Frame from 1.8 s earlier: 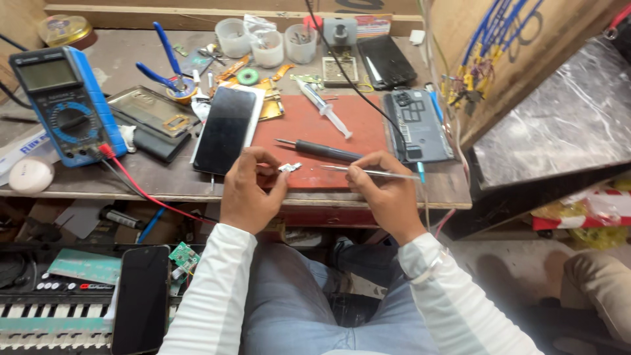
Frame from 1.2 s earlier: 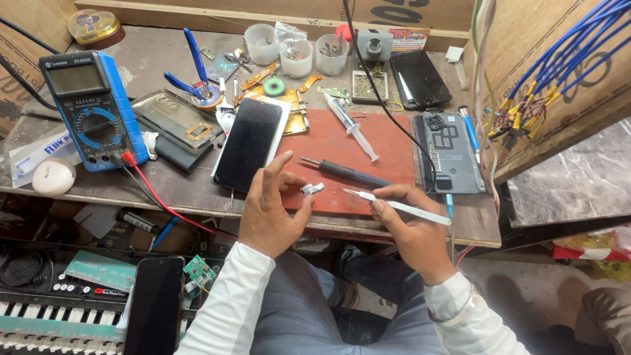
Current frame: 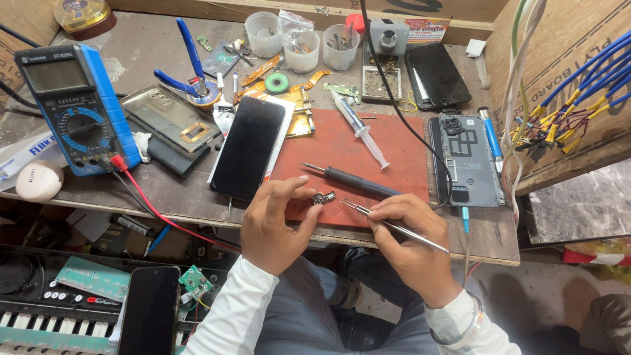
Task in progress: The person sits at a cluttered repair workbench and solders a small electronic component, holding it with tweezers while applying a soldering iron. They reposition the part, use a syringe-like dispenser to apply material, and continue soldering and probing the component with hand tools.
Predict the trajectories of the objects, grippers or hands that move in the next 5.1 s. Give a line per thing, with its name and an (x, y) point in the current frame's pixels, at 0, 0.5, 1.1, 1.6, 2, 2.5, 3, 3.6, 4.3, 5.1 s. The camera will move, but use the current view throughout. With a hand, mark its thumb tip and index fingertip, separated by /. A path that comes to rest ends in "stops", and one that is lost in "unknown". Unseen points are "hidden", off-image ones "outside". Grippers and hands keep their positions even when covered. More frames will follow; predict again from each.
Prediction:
left hand: (316, 205)/(304, 176) (316, 203)/(306, 177) (317, 203)/(307, 178) (317, 204)/(307, 179) (317, 204)/(307, 178) (317, 204)/(307, 179) (316, 203)/(306, 177) (316, 206)/(315, 199) (322, 212)/(322, 201) (325, 215)/(334, 202)

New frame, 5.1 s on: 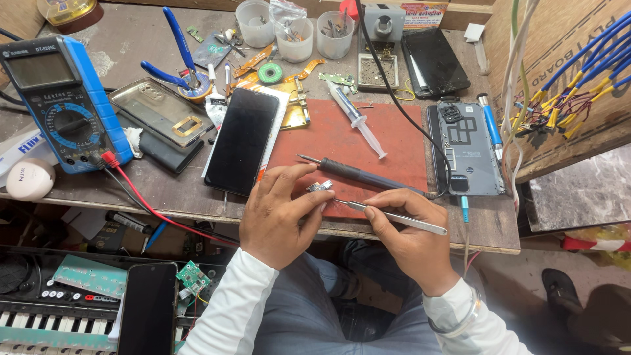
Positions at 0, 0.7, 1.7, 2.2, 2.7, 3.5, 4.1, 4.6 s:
left hand: (320, 208)/(328, 193) (320, 207)/(325, 194) (320, 209)/(325, 197) (319, 210)/(324, 198) (317, 211)/(325, 200) (317, 211)/(325, 200) (317, 212)/(323, 203) (311, 207)/(314, 197)
right hand: (369, 210)/(372, 202) (370, 212)/(373, 205) (371, 214)/(374, 207) (368, 214)/(372, 206) (369, 215)/(372, 207) (370, 214)/(373, 206) (371, 213)/(375, 207) (377, 217)/(384, 208)

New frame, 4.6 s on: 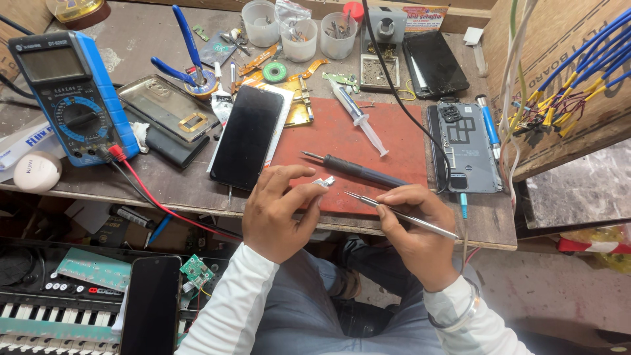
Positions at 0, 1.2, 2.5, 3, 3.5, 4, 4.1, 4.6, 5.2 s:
metal tweezers: (401, 215) (276, 209) (289, 204) (289, 205) (291, 206) (292, 206) (291, 206) (290, 207) (283, 208)
flux syringe: (359, 117) (343, 105) (393, 228) (391, 226) (392, 226) (393, 226) (393, 226) (394, 227) (381, 186)
left hand: (317, 199)/(320, 188) (304, 212)/(306, 207) (310, 199)/(308, 199) (311, 199)/(310, 200) (314, 201)/(311, 200) (314, 201)/(311, 200) (314, 201)/(311, 200) (313, 201)/(310, 201) (306, 199)/(302, 196)
right hand: (380, 209)/(387, 200) (351, 136)/(347, 111) (404, 247)/(408, 234) (403, 241)/(404, 232) (403, 241)/(403, 231) (403, 242)/(402, 232) (403, 242)/(401, 232) (406, 243)/(406, 233) (402, 206)/(399, 191)

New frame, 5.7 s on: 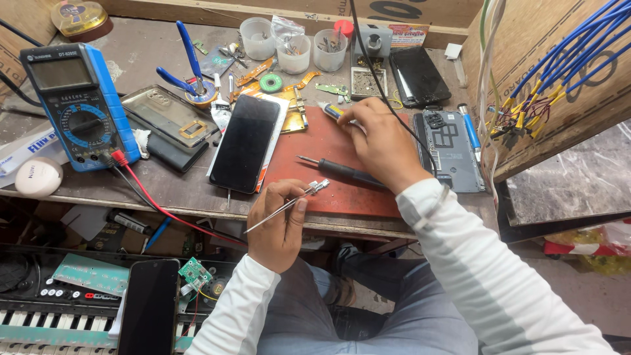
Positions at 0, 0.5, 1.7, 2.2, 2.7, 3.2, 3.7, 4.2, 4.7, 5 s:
metal tweezers: (281, 209) (273, 208) (265, 209) (295, 227) (301, 228) stops
soldering iron: (358, 177) (358, 177) (483, 222) (434, 205) (426, 205) (425, 204) (424, 205) (423, 206) (429, 201) (436, 161)
left hand: (302, 197)/(296, 192) (294, 195)/(290, 192) (288, 199)/(286, 193) (314, 218)/(307, 211) stops
right hand: (352, 127)/(346, 123) (353, 161)/(356, 140) (456, 226)/(457, 208) (405, 204)/(415, 193) (396, 204)/(405, 195) (394, 202)/(404, 195) (393, 203)/(402, 194) (392, 204)/(401, 195) (406, 194)/(415, 196) (409, 154)/(407, 141)

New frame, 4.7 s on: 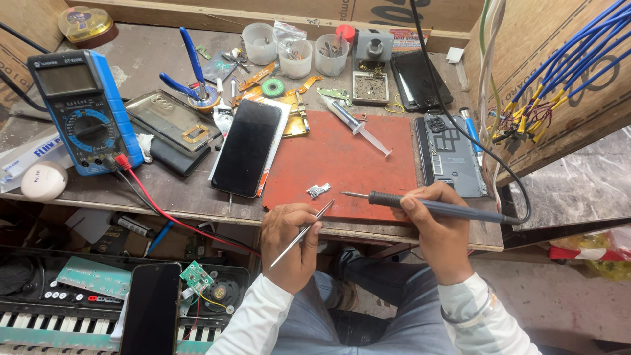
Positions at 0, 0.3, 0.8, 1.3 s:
soldering iron: (429, 206) (436, 166) (390, 89) (400, 84)
right hand: (406, 199)/(415, 201) (409, 159)/(407, 146) (374, 85)/(380, 68) (376, 72)/(387, 70)

